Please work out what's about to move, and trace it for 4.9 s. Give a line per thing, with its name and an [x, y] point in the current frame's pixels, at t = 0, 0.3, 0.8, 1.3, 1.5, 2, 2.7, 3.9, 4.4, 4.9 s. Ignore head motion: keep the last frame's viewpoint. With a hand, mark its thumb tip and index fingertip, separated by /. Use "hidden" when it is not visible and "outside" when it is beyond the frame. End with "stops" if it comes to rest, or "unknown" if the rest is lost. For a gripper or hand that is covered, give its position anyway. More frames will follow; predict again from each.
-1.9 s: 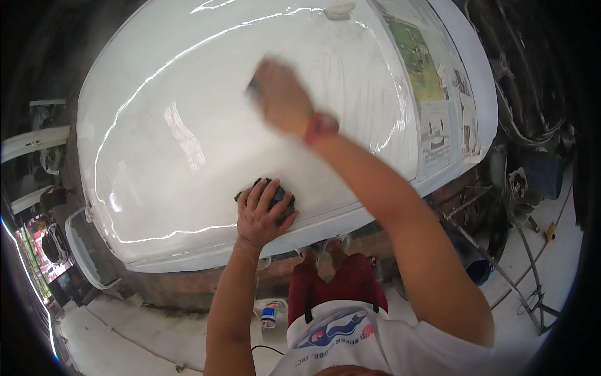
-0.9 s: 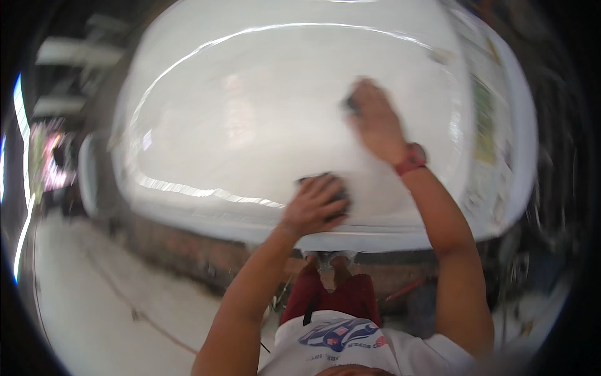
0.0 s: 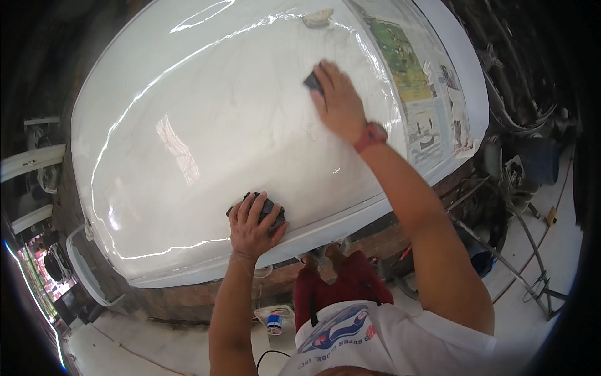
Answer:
dark sandpaper block: [316, 82] [349, 75] [349, 58] [386, 80] [387, 139] [389, 149] hidden [384, 118] [326, 148] [326, 183]
dark blue wet rag: [260, 211] [263, 209] [261, 212] [264, 206] [261, 209] [264, 205] [353, 195] [257, 204] [254, 206] [255, 200]
left hand: [285, 222]/[279, 205] [286, 222]/[280, 206] [285, 224]/[279, 208] [284, 222]/[279, 205] [283, 221]/[278, 205] [278, 208]/[274, 191] [360, 200]/[346, 192] [276, 213]/[271, 197] [276, 214]/[271, 198] [264, 209]/[266, 193]
right hand: [319, 83]/[326, 61] [347, 83]/[353, 62] [351, 63]/[345, 45] [373, 85]/[382, 68] [376, 139]/[393, 119] [366, 153]/[391, 135] [342, 185]/[360, 168] [371, 120]/[384, 98] [321, 159]/[324, 127] [327, 192]/[328, 166]

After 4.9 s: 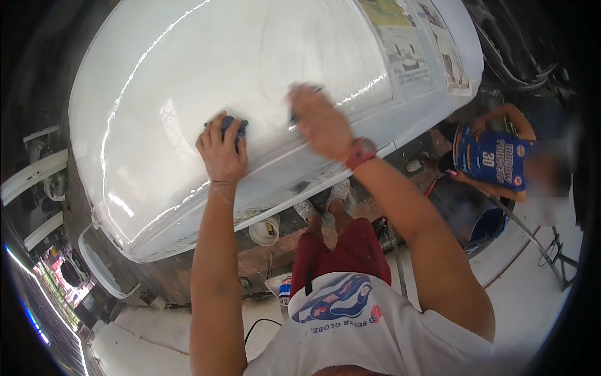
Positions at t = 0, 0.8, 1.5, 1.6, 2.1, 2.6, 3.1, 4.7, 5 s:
dark sandpaper block: [300, 103] [338, 169] [241, 151] [236, 151] [220, 152] [287, 120] [325, 104] hidden hidden
dark blue wet rag: [230, 129] [296, 103] [353, 85] [404, 88] [396, 87] [400, 89] [409, 93] [404, 83] [278, 111]
left hand: [241, 138]/[240, 119] [319, 157]/[307, 127] [252, 150]/[249, 124] [200, 170]/[188, 149] [232, 171]/[243, 152] [291, 145]/[307, 127] [329, 127]/[346, 114] [176, 181]/[158, 172] [282, 135]/[269, 107]
right hand: [303, 113]/[299, 87] [359, 162]/[351, 144] [350, 79]/[356, 77] [390, 81]/[403, 79] [393, 82]/[403, 80] [397, 85]/[404, 82] [408, 93]/[414, 91] [404, 75]/[402, 71] [270, 95]/[282, 103]

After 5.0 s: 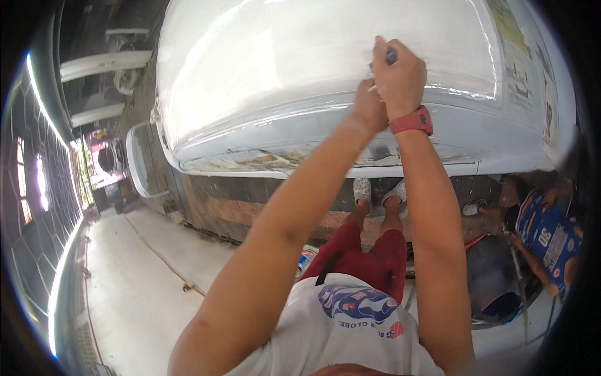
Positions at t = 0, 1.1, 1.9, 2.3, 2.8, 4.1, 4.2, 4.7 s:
dark sandpaper block: hidden [207, 124] [327, 72] [305, 82] [320, 88] [419, 66] [415, 44] [437, 28]
dark blue wet rag: [388, 57] [483, 90] [489, 89] [487, 91] [488, 91] [483, 91] [480, 90] [445, 50]
left hand: [381, 89]/[377, 58] [219, 120]/[203, 115] [324, 105]/[340, 83] [297, 110]/[316, 98] [306, 113]/[327, 103] [412, 68]/[430, 55] [409, 54]/[426, 41] [434, 55]/[447, 40]
right hand: [386, 37]/[394, 52] [473, 72]/[483, 78] [483, 77]/[493, 82] [481, 77]/[491, 82] [481, 78]/[490, 83] [476, 80]/[487, 81] [476, 79]/[481, 80] [453, 40]/[446, 51]

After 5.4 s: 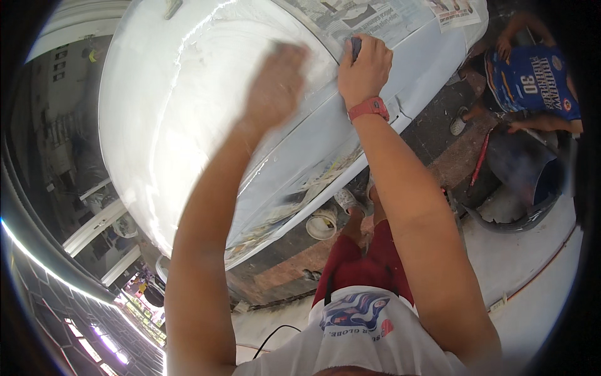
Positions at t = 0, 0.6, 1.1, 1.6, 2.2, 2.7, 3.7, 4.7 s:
dark sandpaper block: [287, 55] [258, 122] [284, 93] [309, 71] [232, 53] [251, 138] [283, 74] outside
dark blue wet rag: [356, 48] [355, 49] [357, 50] [359, 51] [355, 49] [355, 49] [327, 63] [328, 68]
left hand: [300, 77]/[304, 50] [269, 142]/[283, 120] [292, 113]/[311, 93] [309, 86]/[321, 61] [247, 77]/[253, 52] [263, 161]/[272, 136] [290, 94]/[292, 63] outside
right hand: [348, 43]/[356, 37] [348, 43]/[356, 36] [348, 42]/[356, 36] [351, 44]/[360, 37] [346, 44]/[355, 37] [347, 42]/[356, 35] [316, 61]/[322, 49] [320, 67]/[323, 54]

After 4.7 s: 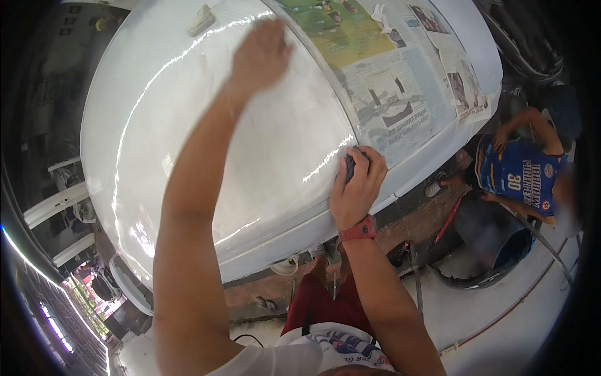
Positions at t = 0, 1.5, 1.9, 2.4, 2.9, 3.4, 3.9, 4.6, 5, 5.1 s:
dark sandpaper block: [272, 27] [174, 167] [189, 175] [243, 106] [213, 71] [218, 59] [211, 31] [228, 201] [153, 227] [200, 209]
dark blue wet rag: [351, 165] [271, 166] [321, 147] [319, 154] [318, 155] [307, 152] [307, 144] [325, 141] [319, 135] [333, 134]
left hand: [287, 40]/[276, 20] [189, 182]/[176, 162] [203, 192]/[191, 166] [249, 128]/[248, 95] [218, 83]/[208, 58] [239, 71]/[233, 48] [242, 36]/[231, 22] [235, 216]/[225, 189] [174, 227]/[156, 221] [223, 221]/[199, 205]
right hand: [344, 161]/[351, 150] [246, 172]/[268, 159] [299, 145]/[332, 125] [301, 152]/[330, 132] [294, 154]/[323, 132] [289, 152]/[318, 131] [289, 146]/[316, 125] [306, 136]/[329, 119] [299, 132]/[314, 112] [315, 128]/[326, 114]

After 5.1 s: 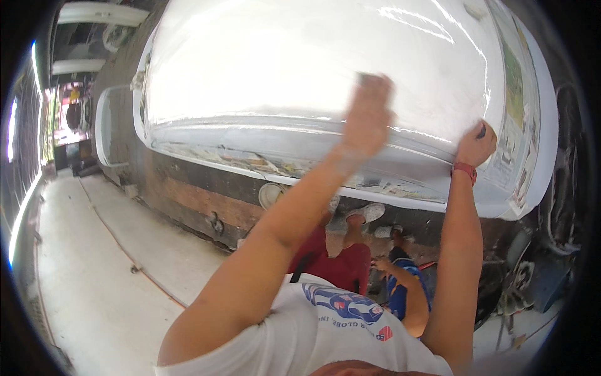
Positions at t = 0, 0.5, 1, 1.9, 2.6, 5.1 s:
dark sandpaper block: [372, 84] [283, 90] [259, 55] outside [162, 93] hidden
dark blue wet rag: [482, 132] [302, 96] [301, 90] [308, 93] [304, 92] hidden
left hand: [381, 110]/[378, 80] [295, 99]/[270, 81] [278, 68]/[267, 49] outside [182, 89]/[174, 84] [218, 305]/[199, 301]
right hand: [479, 119]/[485, 120] [296, 91]/[304, 93] [295, 97]/[293, 78] [304, 104]/[303, 85] [299, 98]/[299, 79] [436, 240]/[441, 240]

